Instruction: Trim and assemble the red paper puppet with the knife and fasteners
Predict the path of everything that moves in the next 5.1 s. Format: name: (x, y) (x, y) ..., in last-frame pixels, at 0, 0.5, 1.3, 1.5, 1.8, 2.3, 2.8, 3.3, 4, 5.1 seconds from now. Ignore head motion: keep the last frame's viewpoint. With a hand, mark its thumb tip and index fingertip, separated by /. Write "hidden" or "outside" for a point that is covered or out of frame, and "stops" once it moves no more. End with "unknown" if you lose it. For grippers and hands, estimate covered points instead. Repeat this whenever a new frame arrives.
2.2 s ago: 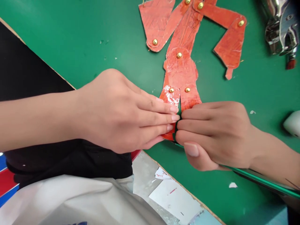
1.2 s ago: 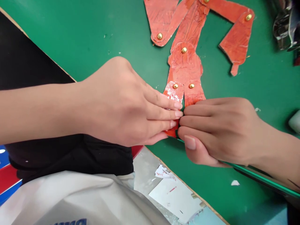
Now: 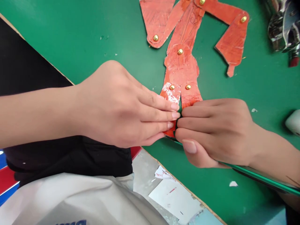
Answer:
red jointed paper puppet: (182, 40) (182, 41) (182, 42) (183, 42) (182, 43) (189, 26) (195, 8) (193, 13) (193, 23) (189, 20)
left hand: (150, 134)/(174, 126) (150, 136)/(174, 126) (146, 129)/(175, 127) (148, 132)/(174, 127) (150, 133)/(171, 129) (167, 133)/(172, 131) (165, 126)/(174, 129) (165, 120)/(175, 128) (159, 125)/(171, 126) (177, 153)/(162, 159)
right hand: (177, 138)/(188, 146) (176, 137)/(186, 145) (177, 139)/(188, 144) (179, 138)/(190, 145) (184, 144)/(191, 148) unknown

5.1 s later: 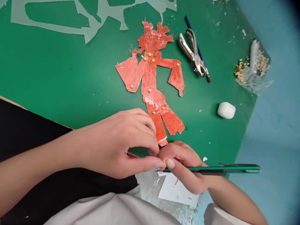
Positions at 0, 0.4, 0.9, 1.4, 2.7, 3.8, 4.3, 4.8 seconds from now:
red jointed paper puppet: (150, 83) (149, 83) (149, 83) (149, 83) (147, 95) (145, 97) (138, 99) (137, 100)
green utility knife: (211, 169) (212, 170) (211, 170) (213, 169) (213, 154) (200, 143) (199, 134) (201, 137)
left hand: (164, 159)/(157, 165) (162, 157)/(155, 167) (161, 159)/(155, 168) (156, 154)/(156, 165) (146, 157)/(159, 158) (147, 153)/(151, 160) (152, 149)/(151, 159) (152, 150)/(147, 162)
right hand: (166, 164)/(161, 171) (165, 166)/(160, 174) (164, 166)/(159, 174) (170, 166)/(165, 175) (177, 139)/(188, 164) (162, 136)/(181, 159) (165, 122)/(181, 149) (166, 126)/(183, 153)

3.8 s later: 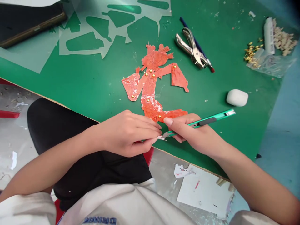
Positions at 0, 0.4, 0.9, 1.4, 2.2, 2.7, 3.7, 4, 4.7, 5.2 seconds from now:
red jointed paper puppet: (149, 92) (143, 93) (142, 95) (143, 94) (142, 97) (142, 97) (141, 98) (141, 97) (144, 92) (144, 86)
green utility knife: (198, 124) (197, 117) (198, 118) (214, 130) (204, 122) (204, 120) (204, 123) (206, 118) (212, 117) (211, 134)
left hand: (154, 136)/(157, 143) (157, 130)/(157, 140) (157, 131)/(154, 143) (157, 126)/(150, 136) (156, 128)/(154, 140) (155, 129)/(150, 140) (152, 129)/(146, 141) (151, 129)/(143, 139) (148, 154)/(150, 154) (147, 142)/(146, 144)
right hand: (164, 120)/(185, 141) (165, 109)/(184, 133) (166, 111)/(185, 135) (189, 107)/(187, 136) (172, 112)/(188, 131) (172, 112)/(190, 131) (167, 118)/(187, 135) (170, 121)/(195, 135) (183, 107)/(195, 131) (174, 126)/(192, 140)

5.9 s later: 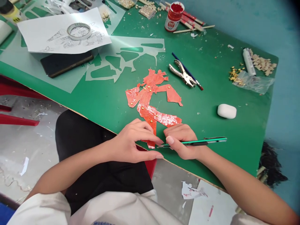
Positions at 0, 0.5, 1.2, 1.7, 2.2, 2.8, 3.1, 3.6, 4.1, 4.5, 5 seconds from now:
green utility knife: (193, 143) (197, 131) (202, 134) (204, 152) (201, 139) (200, 145) (197, 140) (189, 122) (184, 123) (189, 135) (191, 138)
left hand: (161, 157)/(161, 147) (129, 165)/(141, 163) (142, 154)/(151, 150) (153, 129)/(157, 129) (152, 140)/(155, 140) (148, 146)/(152, 144) (149, 133)/(153, 133) (149, 134)/(150, 134) (148, 137)/(151, 138) (146, 149)/(151, 146) (146, 150)/(150, 148)
right hand: (165, 138)/(178, 150) (177, 119)/(182, 141) (180, 120)/(183, 142) (182, 132)/(180, 144) (178, 125)/(183, 141) (171, 132)/(183, 146) (172, 124)/(181, 142) (159, 114)/(178, 133) (156, 119)/(176, 136) (159, 129)/(177, 143) (157, 132)/(175, 145)

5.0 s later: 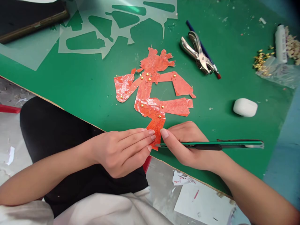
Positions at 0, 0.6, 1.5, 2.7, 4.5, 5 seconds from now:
green utility knife: (210, 145) (210, 146) (198, 182) (186, 182) (164, 158) (165, 164)
left hand: (142, 153)/(149, 150) (142, 153)/(148, 149) (148, 130)/(149, 131) (149, 131)/(153, 132) (146, 146)/(155, 147) (140, 148)/(152, 142)
right hand: (159, 133)/(182, 150) (159, 134)/(181, 150) (159, 153)/(178, 156) (159, 145)/(172, 154) (152, 160)/(169, 161) (167, 154)/(169, 162)

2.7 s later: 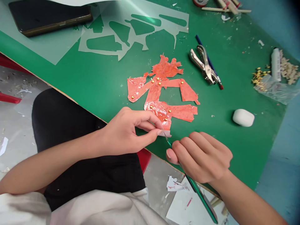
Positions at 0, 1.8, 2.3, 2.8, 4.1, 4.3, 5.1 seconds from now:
green utility knife: (191, 180) (169, 157) (169, 164) (185, 170) (183, 175) (183, 176) (179, 175)
left hand: (158, 131)/(163, 131) (153, 144)/(163, 146) (148, 146)/(160, 142) (159, 131)/(166, 131) (160, 131)/(163, 134) (158, 129)/(162, 134) (157, 129)/(161, 135)
right hand: (166, 144)/(177, 154) (158, 158)/(174, 161) (171, 154)/(172, 162) (164, 141)/(176, 153) (163, 144)/(177, 160) (163, 143)/(177, 160) (159, 139)/(174, 156)

